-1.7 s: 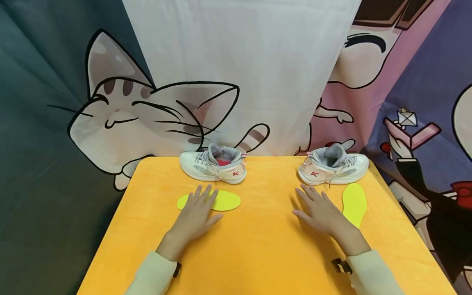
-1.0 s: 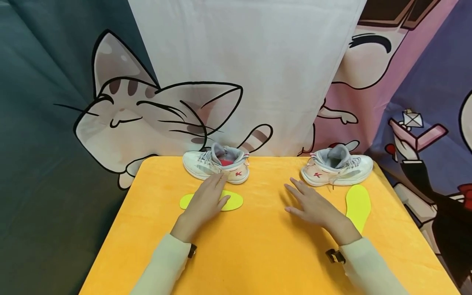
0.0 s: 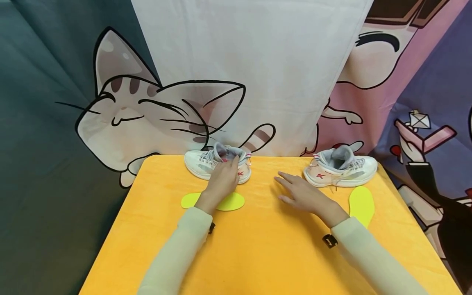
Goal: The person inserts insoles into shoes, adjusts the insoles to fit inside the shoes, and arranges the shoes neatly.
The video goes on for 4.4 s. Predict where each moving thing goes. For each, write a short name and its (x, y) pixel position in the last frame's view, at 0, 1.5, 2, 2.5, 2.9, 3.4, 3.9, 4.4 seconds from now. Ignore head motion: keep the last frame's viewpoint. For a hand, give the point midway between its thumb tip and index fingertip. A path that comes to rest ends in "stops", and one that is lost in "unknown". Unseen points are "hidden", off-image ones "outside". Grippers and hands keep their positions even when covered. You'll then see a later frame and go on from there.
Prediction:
white sneaker: (217, 163) (233, 165) (248, 171) (259, 181) (263, 188) (265, 196) (265, 202) (265, 203)
left hand: (237, 166) (246, 175) (258, 186) (264, 196) (253, 195) (256, 204) (255, 209) (254, 208)
right hand: (277, 189) (263, 164) (264, 166) (273, 181) (277, 187) (278, 194) (276, 202) (279, 205)

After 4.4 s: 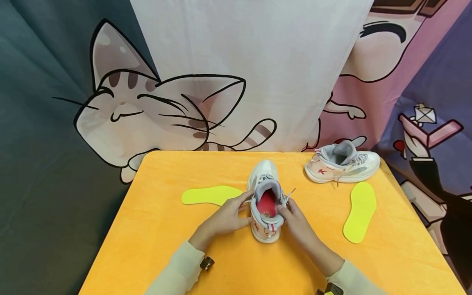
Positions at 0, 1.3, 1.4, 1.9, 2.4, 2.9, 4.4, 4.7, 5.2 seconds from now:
left hand: (254, 204) (263, 190) (264, 189) (263, 182) (264, 179) (265, 186) (239, 181) (226, 183) (219, 187)
right hand: (280, 201) (274, 190) (274, 190) (276, 192) (273, 189) (275, 187) (281, 189) (291, 190) (301, 193)

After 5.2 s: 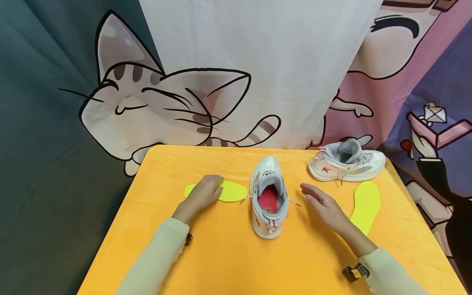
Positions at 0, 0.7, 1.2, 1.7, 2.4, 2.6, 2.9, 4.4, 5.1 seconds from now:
yellow insole: (223, 192) (220, 191) (221, 191) (219, 182) hidden hidden (267, 177) (279, 181) (280, 177)
left hand: (222, 183) (224, 186) (222, 188) (217, 183) (230, 173) (236, 171) (247, 171) (249, 163) (257, 168)
right hand: (304, 190) (305, 190) (304, 192) (306, 184) (296, 178) (287, 180) (274, 187) (287, 187) (276, 175)

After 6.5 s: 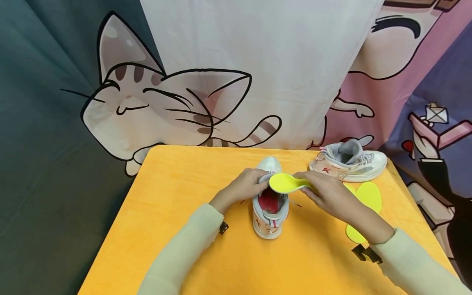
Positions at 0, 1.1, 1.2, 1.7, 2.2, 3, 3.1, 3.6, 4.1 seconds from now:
white sneaker: (269, 198) (271, 187) (272, 187) (270, 189) stops
yellow insole: (305, 184) (315, 176) (311, 176) (293, 176) (307, 178) (284, 182) (283, 183) (279, 183) (274, 183)
left hand: (271, 183) (260, 173) stops
right hand: (298, 184) (296, 178) (294, 179) (281, 178) (271, 173) (292, 188) (295, 189) (294, 186) (287, 184)

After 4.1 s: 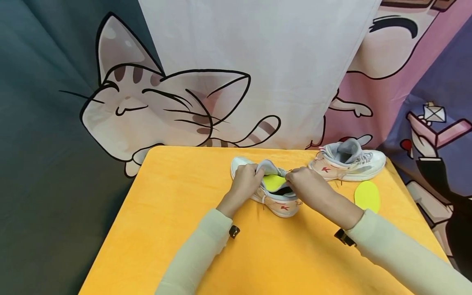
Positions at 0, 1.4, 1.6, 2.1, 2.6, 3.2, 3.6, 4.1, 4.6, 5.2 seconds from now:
right hand: (287, 184) (282, 191) (283, 193) (283, 192) (276, 190) (274, 189) (281, 183) (288, 176) (286, 172) (286, 185)

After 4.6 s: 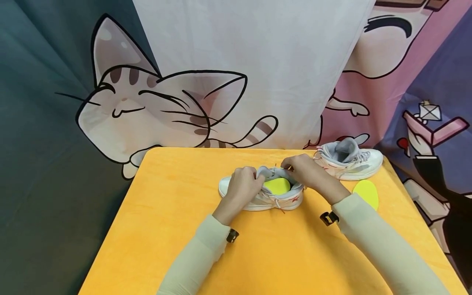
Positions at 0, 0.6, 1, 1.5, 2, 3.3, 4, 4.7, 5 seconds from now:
white sneaker: (263, 193) (262, 192) (261, 193) (261, 193) (262, 192) (262, 190) (260, 181) stops
yellow insole: (277, 186) (275, 187) (271, 187) (271, 189) (275, 190) (260, 184) stops
left hand: (257, 181) (258, 178) (256, 178) (256, 178) (258, 179) (266, 206) (257, 180) (248, 180) (249, 180)
right hand: (283, 172) (283, 185) (281, 193) (279, 190) (277, 181) (284, 178) (278, 179) (273, 186) (275, 183)

